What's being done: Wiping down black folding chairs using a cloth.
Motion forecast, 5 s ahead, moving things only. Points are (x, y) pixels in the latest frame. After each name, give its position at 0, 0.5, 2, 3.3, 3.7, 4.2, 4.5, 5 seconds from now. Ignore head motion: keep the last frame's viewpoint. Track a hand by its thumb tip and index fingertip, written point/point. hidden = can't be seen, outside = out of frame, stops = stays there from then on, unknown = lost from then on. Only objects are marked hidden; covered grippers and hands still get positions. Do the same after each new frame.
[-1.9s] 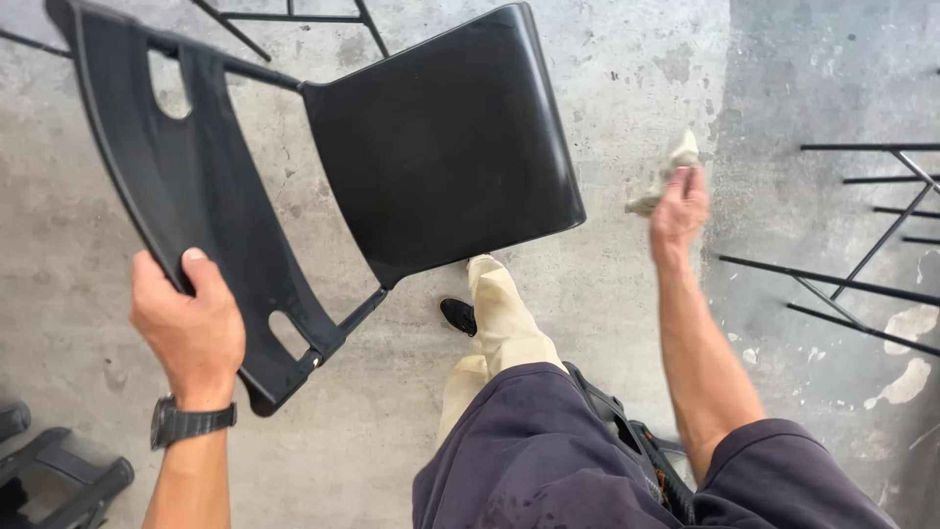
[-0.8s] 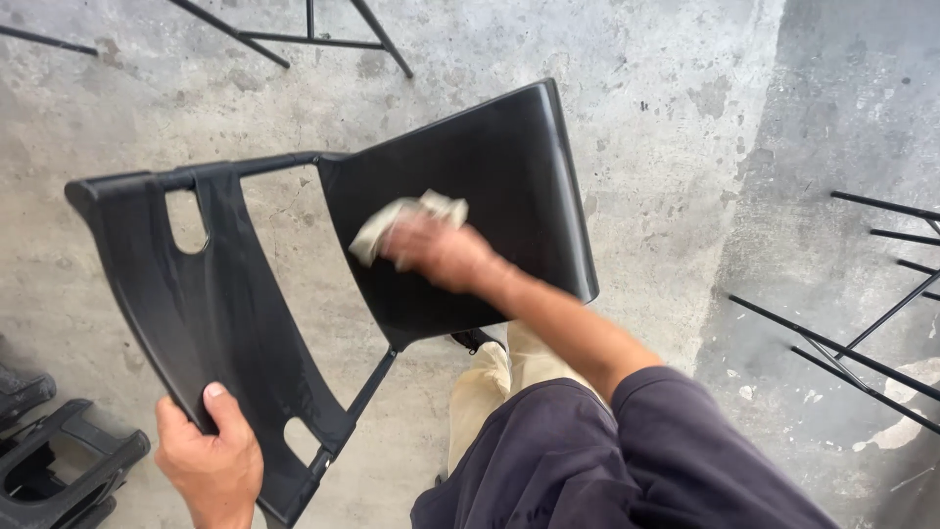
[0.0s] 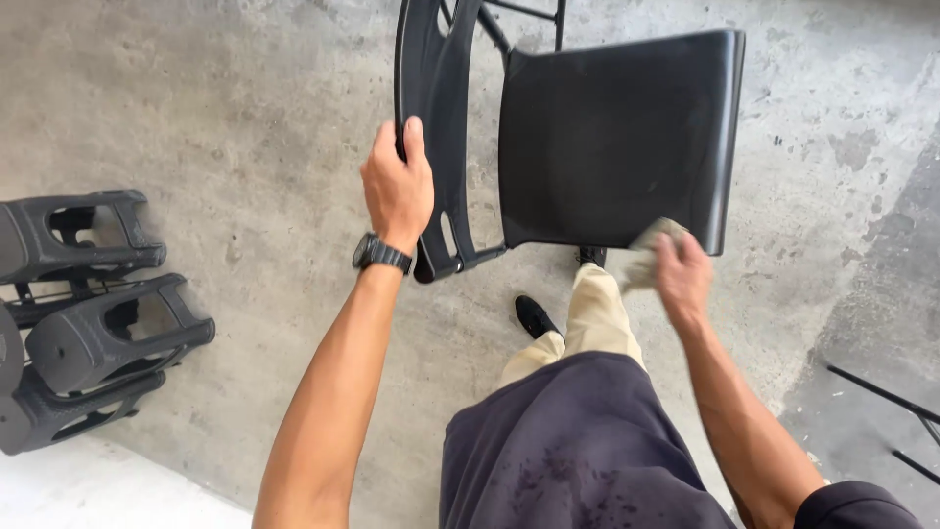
black chair with slotted backrest: (602, 144) (626, 155) (626, 150) (538, 158) (446, 232) (398, 181) (357, 159) (454, 156)
beige cloth: (654, 253) hidden (501, 55) (468, 241) (401, 71) (406, 164) (372, 172) (379, 162)
left hand: (411, 124)/(409, 144) (412, 129)/(417, 159) (402, 234)/(400, 207) (344, 217)/(338, 193) (406, 217)/(340, 187) (391, 191)/(351, 152) (333, 171)/(349, 135) (430, 205)/(386, 125)
right hand: (656, 236)/(654, 234) (464, 148)/(453, 155) (465, 91)/(486, 50) (476, 195)/(473, 212) (389, 99)/(392, 74) (423, 193)/(411, 188) (374, 115)/(368, 63) (366, 262)/(413, 191)

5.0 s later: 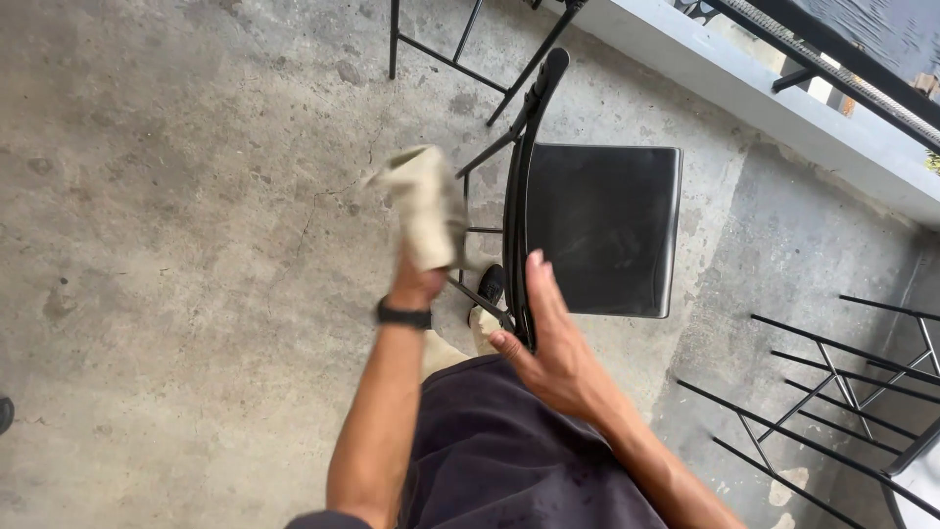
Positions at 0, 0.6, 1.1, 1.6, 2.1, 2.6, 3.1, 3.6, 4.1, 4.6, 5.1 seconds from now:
black chair with slotted backrest: (590, 231) (581, 221) (579, 215) (580, 219) (609, 203) (609, 203) (668, 164) (668, 153) (662, 141) (677, 147) (661, 161)
beige cloth: (421, 206) (518, 238) (519, 175) (496, 306) (553, 254) (707, 224) (602, 193) (572, 161) (566, 239) (527, 150) (647, 169)
left hand: (485, 258)/(430, 167) (504, 228)/(518, 227) (532, 205)/(540, 187) (509, 315)/(515, 309) (594, 319)/(582, 286) (547, 192)/(541, 139) (550, 170)/(560, 124) (538, 159)/(543, 134) (540, 157)/(542, 131) (549, 157)/(550, 127) (541, 146)/(544, 121)
right hand: (490, 331)/(528, 255) (521, 338)/(532, 248) (511, 298)/(527, 240) (500, 266)/(517, 215) (622, 318)/(529, 244) (684, 233)/(702, 218) (580, 226)/(601, 198) (571, 189)/(563, 155) (569, 259)/(558, 241) (506, 171)/(493, 142) (640, 192)/(645, 174)

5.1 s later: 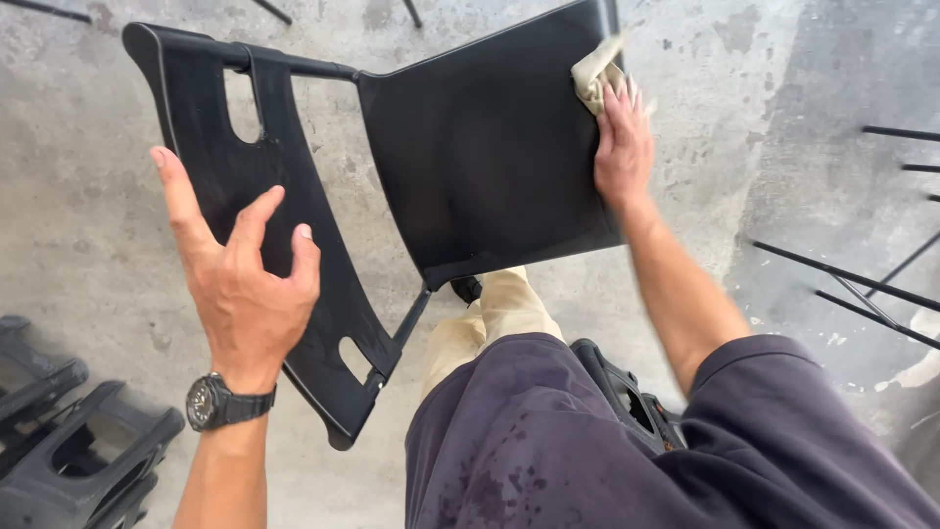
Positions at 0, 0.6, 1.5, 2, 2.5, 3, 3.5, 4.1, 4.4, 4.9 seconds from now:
black chair with slotted backrest: (485, 154) (461, 212) (461, 212) (461, 212) (461, 212) (461, 212) (461, 212) (477, 126) (479, 131) (482, 139)
beige cloth: (602, 76) (483, 263) (489, 296) (492, 270) (547, 324) (521, 258) (466, 141) (468, 168) (557, 23) (613, 169)
left hand: (295, 227)/(284, 197) (423, 284)/(391, 233) (399, 302)/(407, 260) (472, 285)/(469, 239) (468, 319)/(492, 297) (429, 271)/(445, 258) (313, 226)/(326, 198) (279, 216)/(194, 149) (263, 197)/(169, 105) (259, 202)/(162, 122)
right hand: (603, 113)/(604, 83) (483, 276)/(487, 249) (558, 238)/(545, 239) (550, 241)/(528, 262) (617, 277)/(604, 288) (646, 246)/(595, 236) (569, 232)/(541, 229) (478, 239)/(453, 218) (566, 74)/(558, 47) (621, 184)/(629, 157)

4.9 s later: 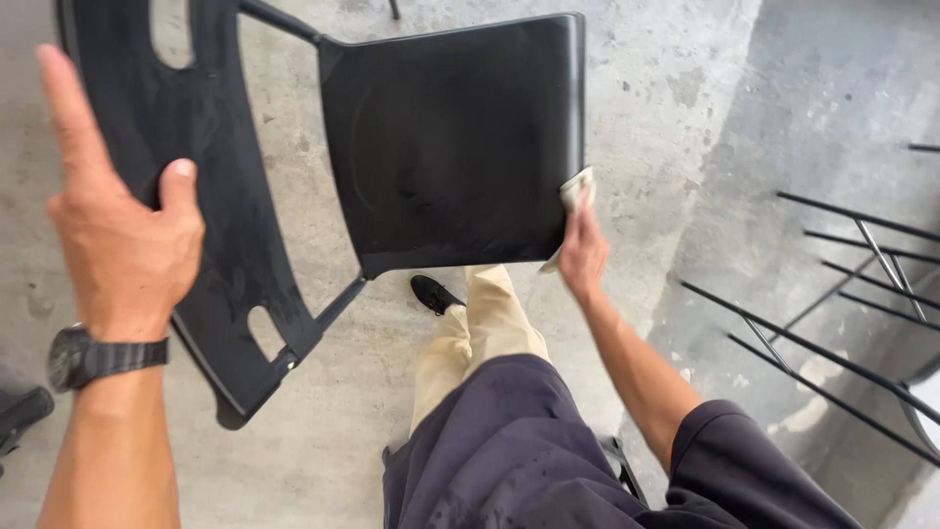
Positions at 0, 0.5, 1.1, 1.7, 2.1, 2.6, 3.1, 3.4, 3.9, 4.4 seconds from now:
black chair with slotted backrest: (448, 150) (491, 139) (452, 144) (467, 156) (471, 147) (488, 142) (505, 202) (501, 205) (528, 211) (541, 202)
beige cloth: (574, 206) (405, 110) (464, 79) (338, 205) (553, 211) (654, 213) (703, 98) (743, 4) (577, 50) (491, 55)
left hand: (171, 168)/(38, 52) (200, 150)/(114, 83) (180, 163)/(60, 68) (187, 181)/(68, 90) (214, 144)/(106, 45) (251, 131)/(139, 50) (313, 255)/(238, 217) (314, 276)/(235, 261) (344, 281)/(274, 257) (357, 274)/(288, 243)
right hand: (577, 211)/(588, 185) (393, 100)/(378, 70) (502, 96)/(504, 60) (354, 234)/(326, 210) (542, 219)/(533, 191) (603, 206)/(627, 195) (656, 89)/(634, 108) (604, 92)/(644, 66) (528, 133)/(508, 113) (439, 110)/(440, 90)

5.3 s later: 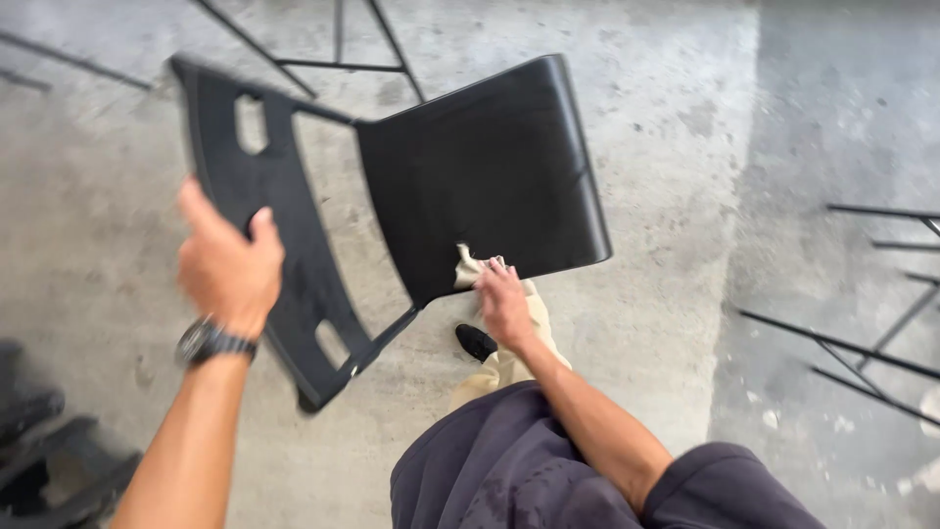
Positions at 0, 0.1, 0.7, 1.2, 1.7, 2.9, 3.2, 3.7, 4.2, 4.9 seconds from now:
black chair with slotted backrest: (473, 184) (469, 182) (428, 193) (416, 163) (438, 153) (484, 210) (521, 192) (585, 140) (520, 135) (457, 143)
beige cloth: (476, 270) (473, 277) (413, 269) (484, 63) (516, 89) (625, 288) (661, 310) (478, 233) (439, 211) outside
left hand: (259, 214)/(186, 183) (260, 210)/(191, 178) (230, 214)/(153, 187) (225, 223)/(160, 201) (231, 222)/(170, 194) (238, 309)/(159, 283) (265, 258)/(215, 232) (392, 243)/(334, 187) (322, 219)/(318, 191) (296, 283)/(328, 310)
right hand: (483, 286)/(475, 292) (495, 269)/(486, 275) (422, 285)/(394, 261) (481, 106)/(466, 67) (539, 120)/(513, 96) (614, 305)/(615, 289) (666, 297)/(664, 299) (471, 254)/(459, 237) (439, 256)/(430, 275) (221, 56)/(235, 18)

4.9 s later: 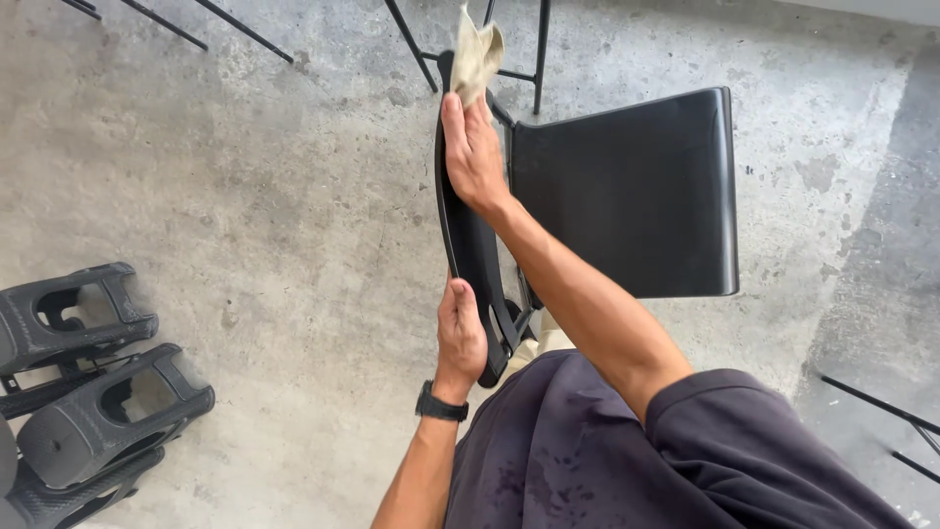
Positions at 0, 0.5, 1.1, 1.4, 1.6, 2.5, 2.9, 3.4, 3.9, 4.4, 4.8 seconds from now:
black chair with slotted backrest: (617, 198) (630, 195) (652, 202) (655, 186) (675, 187) (601, 257) (560, 273) (551, 257) (576, 295) (628, 247) (719, 224)
beige cloth: (473, 62) (566, 214) (476, 67) (518, 71) (515, 179) (558, 263) (440, 139) (438, 127) (586, 268) (533, 247) (630, 368)
left hand: (456, 284)/(469, 312) (503, 285)/(487, 250) (481, 311)/(449, 280) (485, 287)/(452, 255) (507, 268)/(478, 235) (510, 272)/(482, 224) (496, 293)/(469, 215) (494, 288)/(474, 212) (501, 329)/(478, 263) (608, 390)/(583, 304) (656, 209)/(640, 192)
right hand: (452, 101)/(458, 72) (572, 224)/(578, 255) (486, 69)/(456, 83) (518, 88)/(503, 118) (506, 211)/(508, 238) (554, 263)/(545, 279) (411, 166)/(412, 149) (442, 177)/(429, 149) (626, 198)/(583, 204) (571, 285)/(566, 302) (617, 394)/(596, 393)

